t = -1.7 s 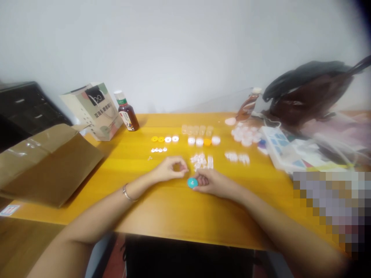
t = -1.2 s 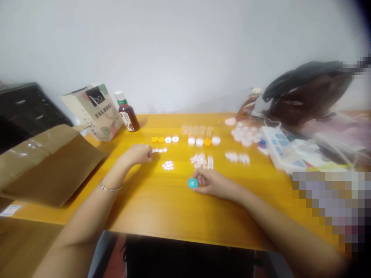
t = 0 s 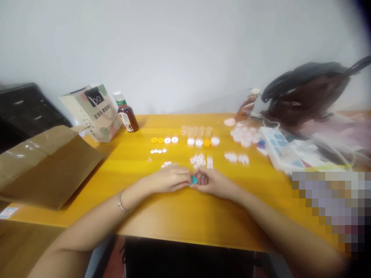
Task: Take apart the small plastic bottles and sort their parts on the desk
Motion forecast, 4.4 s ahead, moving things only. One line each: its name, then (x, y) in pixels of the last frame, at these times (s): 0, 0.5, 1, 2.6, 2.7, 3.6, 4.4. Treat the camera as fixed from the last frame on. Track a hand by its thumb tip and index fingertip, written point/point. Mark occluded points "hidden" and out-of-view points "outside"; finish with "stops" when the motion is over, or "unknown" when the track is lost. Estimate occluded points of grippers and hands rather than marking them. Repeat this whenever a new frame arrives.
teal plastic disc cap: (194, 180) (154, 135) (156, 138) stops
small white plastic ring: hidden (192, 185) (192, 185) hidden hidden (168, 149) (168, 150)
left hand: (189, 184)/(192, 184) (153, 137)/(153, 138) (154, 140)/(155, 141) (193, 186)/(195, 182) (191, 190)/(194, 187) (172, 149)/(173, 151) (174, 154)/(175, 152)
right hand: (193, 186)/(195, 180) (192, 183)/(195, 179) (216, 144)/(222, 136) (229, 141)/(229, 142) unknown

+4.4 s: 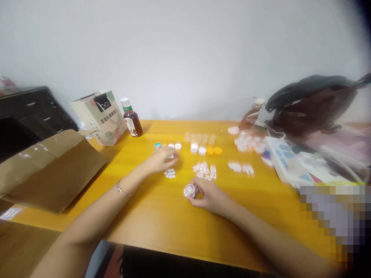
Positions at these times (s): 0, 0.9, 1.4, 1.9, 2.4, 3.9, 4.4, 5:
left hand: (177, 161)/(178, 159) (197, 202)/(188, 192) (194, 203)/(189, 193) (193, 204)/(192, 193) (198, 205)/(188, 191) (195, 201)/(188, 191) (195, 201)/(188, 191) (195, 201)/(191, 191)
right hand: (191, 195)/(192, 193) (188, 194)/(199, 196) (190, 193)/(196, 195) (194, 199)/(192, 194) (189, 196)/(196, 185) (191, 196)/(200, 187) (191, 196)/(200, 192) (194, 197)/(196, 189)

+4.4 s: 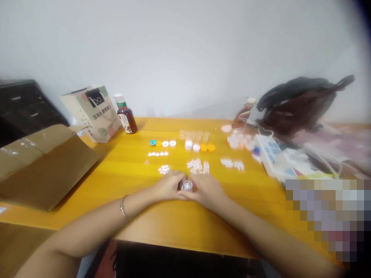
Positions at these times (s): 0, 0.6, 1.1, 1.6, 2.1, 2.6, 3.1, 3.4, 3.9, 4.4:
clear plastic bottle cover: (187, 186) (187, 187) (187, 187) (188, 186) (188, 186) (182, 158) (176, 134) stops
left hand: (188, 195)/(181, 186) (188, 196)/(185, 186) (188, 196)/(184, 186) (188, 197)/(182, 187) (189, 197)/(188, 181) (180, 159)/(179, 153) (177, 133)/(175, 132) (177, 133)/(175, 130) (179, 191)/(184, 178) (185, 193)/(180, 185)

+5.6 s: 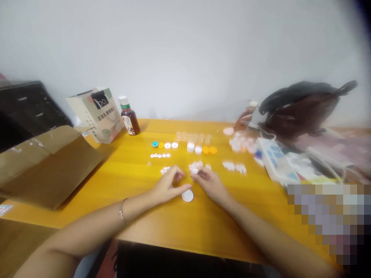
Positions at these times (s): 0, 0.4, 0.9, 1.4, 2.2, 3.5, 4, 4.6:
small white pump insert: (194, 171) (194, 171) (192, 172) (192, 172) (192, 179) (192, 178) (187, 173) (188, 171)
small clear plastic sleeve: hidden hidden hidden hidden hidden (195, 175) (203, 167) (206, 166)
left hand: (190, 186)/(184, 177) (189, 172)/(196, 168) (190, 173)/(193, 170) (190, 177)/(192, 170) (190, 181)/(195, 175) (189, 182)/(194, 173) (187, 178)/(187, 170) (187, 177)/(190, 168)
right hand: (192, 175)/(194, 176) (192, 175)/(191, 180) (193, 176)/(191, 177) (194, 174)/(192, 175) (192, 175)/(191, 178) (194, 173)/(193, 176) (204, 168)/(203, 171) (204, 165)/(202, 168)

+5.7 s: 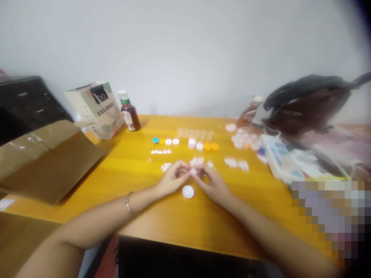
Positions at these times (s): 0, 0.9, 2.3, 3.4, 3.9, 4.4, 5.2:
small white pump insert: (193, 171) (191, 172) (190, 172) hidden hidden (206, 159) hidden
left hand: (191, 173)/(189, 169) (188, 169)/(187, 178) (189, 169)/(186, 178) (189, 169)/(189, 178) (189, 168)/(187, 177) (191, 170)/(192, 179) (191, 173)/(192, 182)
right hand: (193, 174)/(191, 171) (192, 173)/(196, 177) (193, 170)/(194, 179) (205, 162)/(203, 164) (195, 173)/(191, 163) (207, 162)/(205, 158) (241, 163)/(243, 163)

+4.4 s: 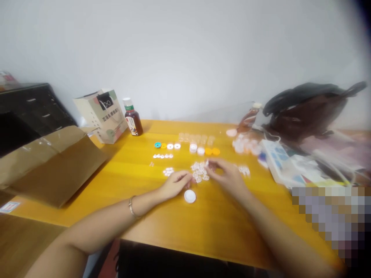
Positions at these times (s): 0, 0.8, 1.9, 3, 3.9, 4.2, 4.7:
white round bottle base: (190, 196) (190, 196) (190, 196) (210, 152) (200, 148) stops
small white pump insert: (207, 163) hidden (246, 170) stops
left hand: (192, 174)/(193, 183) (193, 177)/(193, 186) (187, 206)/(191, 192) (191, 204)/(193, 192) (191, 204)/(194, 192) (189, 201)/(195, 190) (189, 199)/(192, 194)
right hand: (208, 166)/(206, 163) (241, 168)/(243, 168) (195, 203)/(197, 194) (211, 157)/(213, 154) (203, 150)/(205, 146) (198, 192)/(198, 185) (195, 198)/(195, 192)

